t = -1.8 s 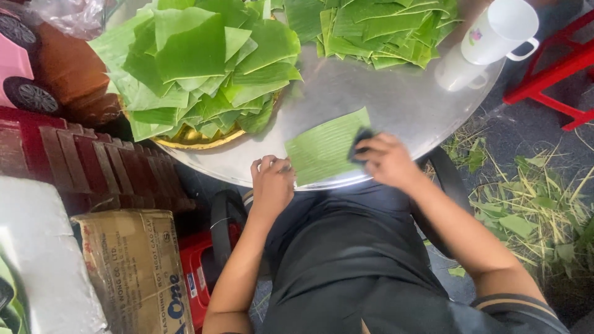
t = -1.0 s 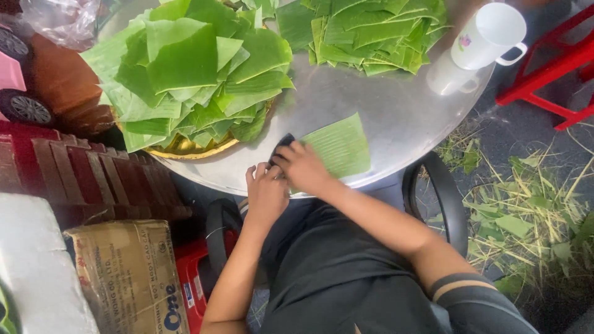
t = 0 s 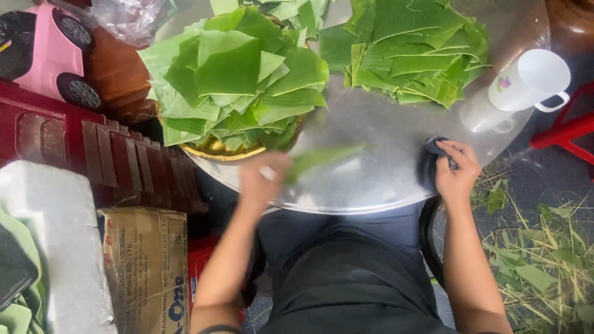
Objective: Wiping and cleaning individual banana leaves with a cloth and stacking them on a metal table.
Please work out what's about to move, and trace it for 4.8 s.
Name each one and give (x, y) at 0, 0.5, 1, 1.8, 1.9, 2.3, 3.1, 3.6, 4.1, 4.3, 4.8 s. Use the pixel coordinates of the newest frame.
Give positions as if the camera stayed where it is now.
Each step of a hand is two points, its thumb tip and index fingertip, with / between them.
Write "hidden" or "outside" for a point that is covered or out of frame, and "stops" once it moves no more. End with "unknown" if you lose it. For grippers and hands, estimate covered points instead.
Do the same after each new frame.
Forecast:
dark wiping cloth: (432, 156) (434, 156) (441, 154) (310, 164) (301, 160) (346, 129) (351, 162) (457, 174) (438, 174) (353, 167) (337, 149)
rectangular banana leaf piece: (320, 160) (235, 70) stops
square banana leaf piece: hidden hidden (401, 58) (360, 160) (358, 163) (341, 170) (347, 167) (347, 163) (346, 179) (337, 181) (342, 179)
left hand: (283, 164)/(287, 163) (217, 86)/(207, 70) (399, 81)/(409, 72) (307, 194)/(312, 186) (304, 195)/(310, 187) (301, 198)/(308, 187) (316, 197)/(311, 188) (342, 197)/(349, 190) (307, 175)/(308, 166) (308, 190)/(311, 179) (311, 190)/(308, 181)
right hand: (445, 155)/(437, 143) (444, 156)/(437, 144) (445, 156)/(441, 143) (318, 177)/(310, 166) (307, 174)/(298, 166) (347, 145)/(341, 136) (354, 177)/(350, 171) (463, 167)/(468, 158) (440, 167)/(442, 157) (359, 179)/(349, 167) (339, 164)/(331, 158)

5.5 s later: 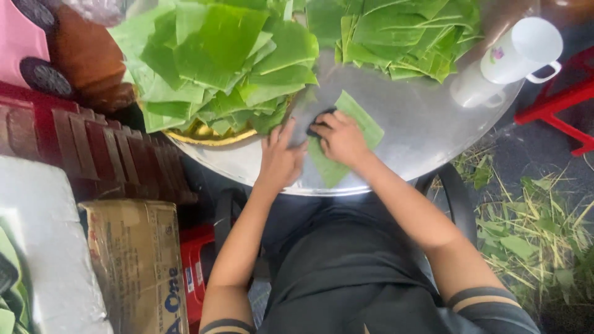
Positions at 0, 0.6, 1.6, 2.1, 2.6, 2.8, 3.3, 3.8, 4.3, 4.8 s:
dark wiping cloth: (320, 123) (338, 171) (344, 102) (345, 100) (381, 128) (426, 124) (446, 126) (449, 120) (448, 120) (395, 132)
square banana leaf piece: (345, 139) (345, 130) (335, 149) (335, 146) (339, 140) (341, 137) (304, 90) (220, 30) stops
dark green banana leaf piece: hidden hidden hidden hidden hidden hidden hidden hidden (373, 25) (352, 141)
left hand: (302, 155)/(306, 147) (325, 179)/(305, 142) (330, 187)/(303, 142) (329, 187)/(302, 143) (325, 162)/(305, 146) (318, 148)/(304, 142) (261, 91)/(254, 85) (318, 51)/(322, 43) (357, 38)/(358, 45) (321, 180)/(325, 174)
right hand: (322, 139)/(314, 133) (332, 161)/(323, 163) (336, 120)/(332, 116) (340, 119)/(338, 117) (375, 145)/(373, 140) (420, 123)/(419, 116) (442, 123)/(444, 116) (446, 120)/(445, 113) (443, 118)/(442, 111) (388, 142)/(387, 135)

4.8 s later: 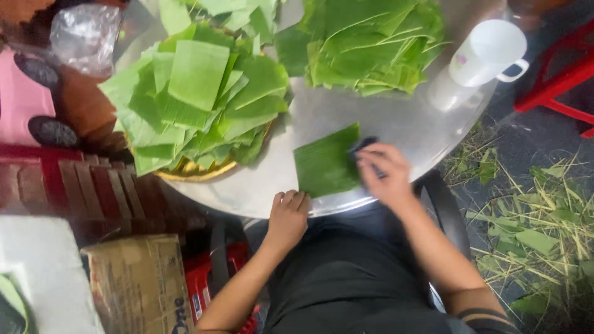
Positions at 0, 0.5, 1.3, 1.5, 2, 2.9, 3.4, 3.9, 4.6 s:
dark wiping cloth: (365, 151) (347, 132) (301, 170) (341, 147) (415, 160) (285, 166) (282, 170) (315, 133) (287, 161)
dark green banana leaf piece: (328, 162) (323, 169) (331, 155) (324, 161) (318, 176) (326, 165) (325, 167) (311, 173) (329, 166)
left hand: (305, 202)/(308, 196) (300, 214)/(303, 205) (300, 209)/(305, 205) (301, 207)/(305, 201) (286, 188)/(289, 181) (269, 186)/(269, 174) (288, 197)/(268, 175) stops
right hand: (360, 160)/(357, 154) (344, 142)/(341, 137) (301, 179)/(298, 177) (335, 163)/(333, 162) (416, 148)/(419, 143) (290, 188)/(280, 182) (283, 176)/(276, 172) (309, 148)/(305, 141) (290, 175)/(286, 167)

